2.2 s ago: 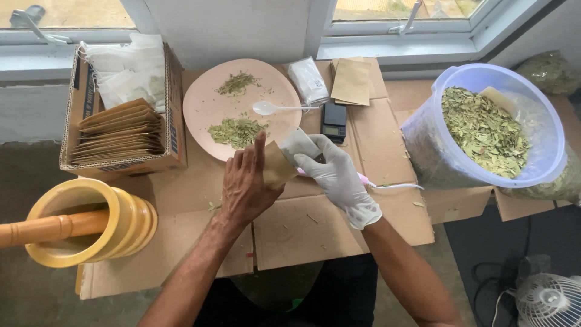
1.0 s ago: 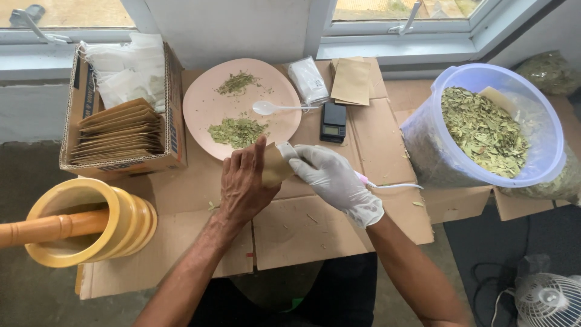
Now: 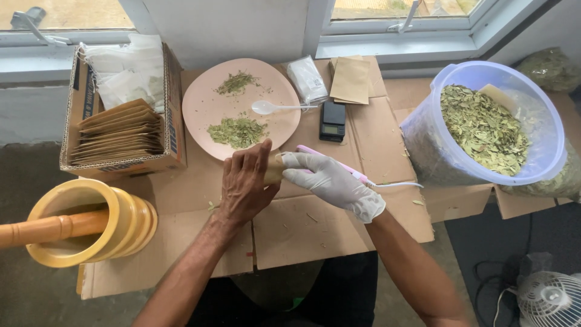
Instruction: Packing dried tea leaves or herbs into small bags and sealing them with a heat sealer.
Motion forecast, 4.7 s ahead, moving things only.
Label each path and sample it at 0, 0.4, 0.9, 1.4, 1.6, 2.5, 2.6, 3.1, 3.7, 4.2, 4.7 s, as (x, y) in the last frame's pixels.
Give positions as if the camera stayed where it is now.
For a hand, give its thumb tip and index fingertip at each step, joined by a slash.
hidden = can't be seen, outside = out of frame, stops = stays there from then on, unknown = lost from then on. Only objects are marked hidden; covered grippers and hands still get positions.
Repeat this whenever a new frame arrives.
left hand: (276, 177)/(270, 140) (273, 181)/(276, 143) (253, 164)/(245, 139) (241, 166)/(250, 162) (245, 159)/(255, 152) (253, 164)/(268, 164) (255, 164)/(270, 165) (257, 170)/(273, 171) (254, 171)/(257, 189) (272, 184)/(277, 180) (264, 178)/(258, 191)
right hand: (282, 174)/(274, 163) (270, 178)/(262, 163) (278, 167)/(273, 152) (290, 167)/(282, 153) (284, 169)/(274, 147) (293, 173)/(287, 159) (293, 172)/(287, 156) (292, 179)/(287, 161) (293, 173)/(287, 158) (284, 183)/(275, 173) (296, 177)/(288, 168)

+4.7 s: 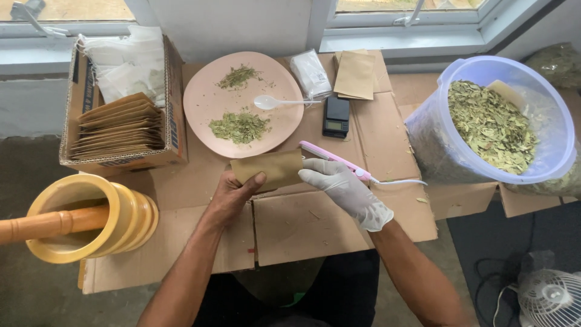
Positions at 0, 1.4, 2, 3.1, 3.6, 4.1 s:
brown kraft paper pouch: (268, 170) (273, 181) (268, 180) (274, 173) (257, 162) (258, 163)
left hand: (266, 175)/(260, 187) (275, 173)/(279, 174) (265, 176)/(269, 145) (264, 171)/(263, 161) (241, 168)/(240, 158) (243, 164)/(243, 150)
right hand: (299, 175)/(291, 165) (284, 195)/(272, 179) (276, 195)/(265, 177) (293, 185)/(285, 173) (308, 164)/(294, 153) (290, 163)/(291, 149)

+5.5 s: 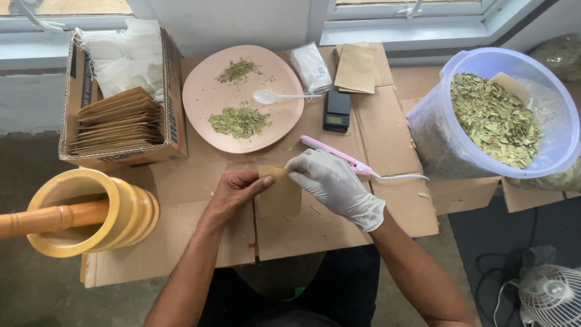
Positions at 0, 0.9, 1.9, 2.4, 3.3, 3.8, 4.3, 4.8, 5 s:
left hand: (269, 183)/(273, 176) (260, 171)/(266, 185) (257, 171)/(263, 185) (255, 164)/(260, 183) (259, 172)/(264, 181) (258, 163)/(265, 172) (266, 162)/(265, 173) (272, 173)/(263, 185) (273, 174)/(271, 180)
right hand: (294, 177)/(285, 168) (277, 176)/(272, 156) (278, 163)/(272, 155) (278, 177)/(276, 171) (280, 166)/(276, 165) (275, 183)/(277, 168) (280, 174)/(278, 168) (283, 171)/(281, 164) (286, 174)/(290, 159)

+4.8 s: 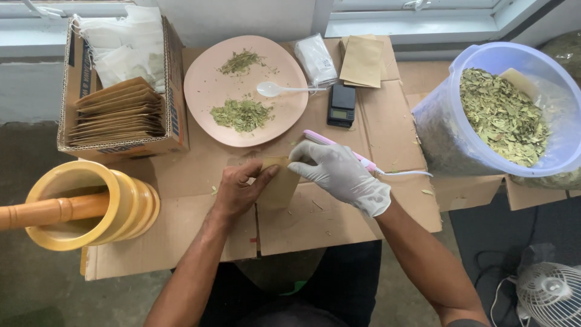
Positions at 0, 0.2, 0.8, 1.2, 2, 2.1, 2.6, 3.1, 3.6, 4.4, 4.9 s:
brown kraft paper pouch: (279, 183) (279, 183) (275, 182) (276, 188) (279, 188) (280, 189) (275, 186) (274, 161) (280, 146) (278, 145) (276, 151)
left hand: (276, 167)/(266, 180) (276, 169)/(275, 175) (283, 154)/(280, 157) (276, 164)/(275, 157) (270, 163)/(272, 153) (273, 165)/(275, 157) (269, 158)/(269, 153) (268, 131)/(267, 130) (278, 116)/(275, 112) (271, 118)/(270, 113) (265, 116)/(268, 118)
right hand: (287, 166)/(285, 159) (291, 169)/(294, 154) (288, 157)/(290, 151) (284, 164)/(286, 157) (288, 163)/(287, 146) (289, 158)/(288, 151) (286, 163)/(287, 155) (289, 140)/(289, 136) (290, 123)/(291, 114) (287, 126)/(287, 121) (287, 132)/(287, 121)

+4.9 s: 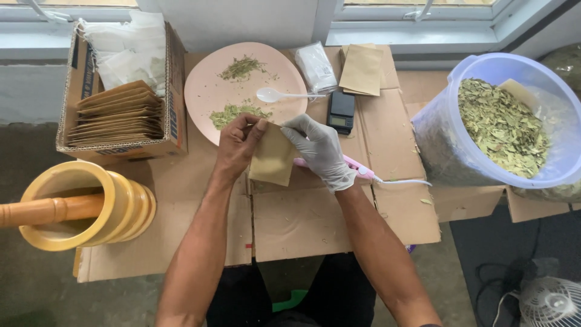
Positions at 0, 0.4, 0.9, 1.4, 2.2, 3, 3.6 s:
brown kraft paper pouch: (272, 155) (278, 139) (282, 135) (286, 135) (291, 148) (291, 144) (293, 140)
pink heat sealer: (352, 166) (352, 166) (352, 166) (357, 146) (317, 131) (320, 120) (319, 116)
left hand: (262, 121)/(265, 123) (271, 128)/(271, 116) (278, 134)/(279, 133) (268, 128)/(281, 134) (279, 137)/(289, 139) (280, 133)/(288, 131) (279, 133)/(288, 132)
right hand: (284, 137)/(284, 126) (294, 118)/(293, 111) (328, 154)/(334, 127) (348, 180)/(356, 153) (313, 145)/(318, 128) (314, 141)/(317, 124) (315, 137)/(320, 121)

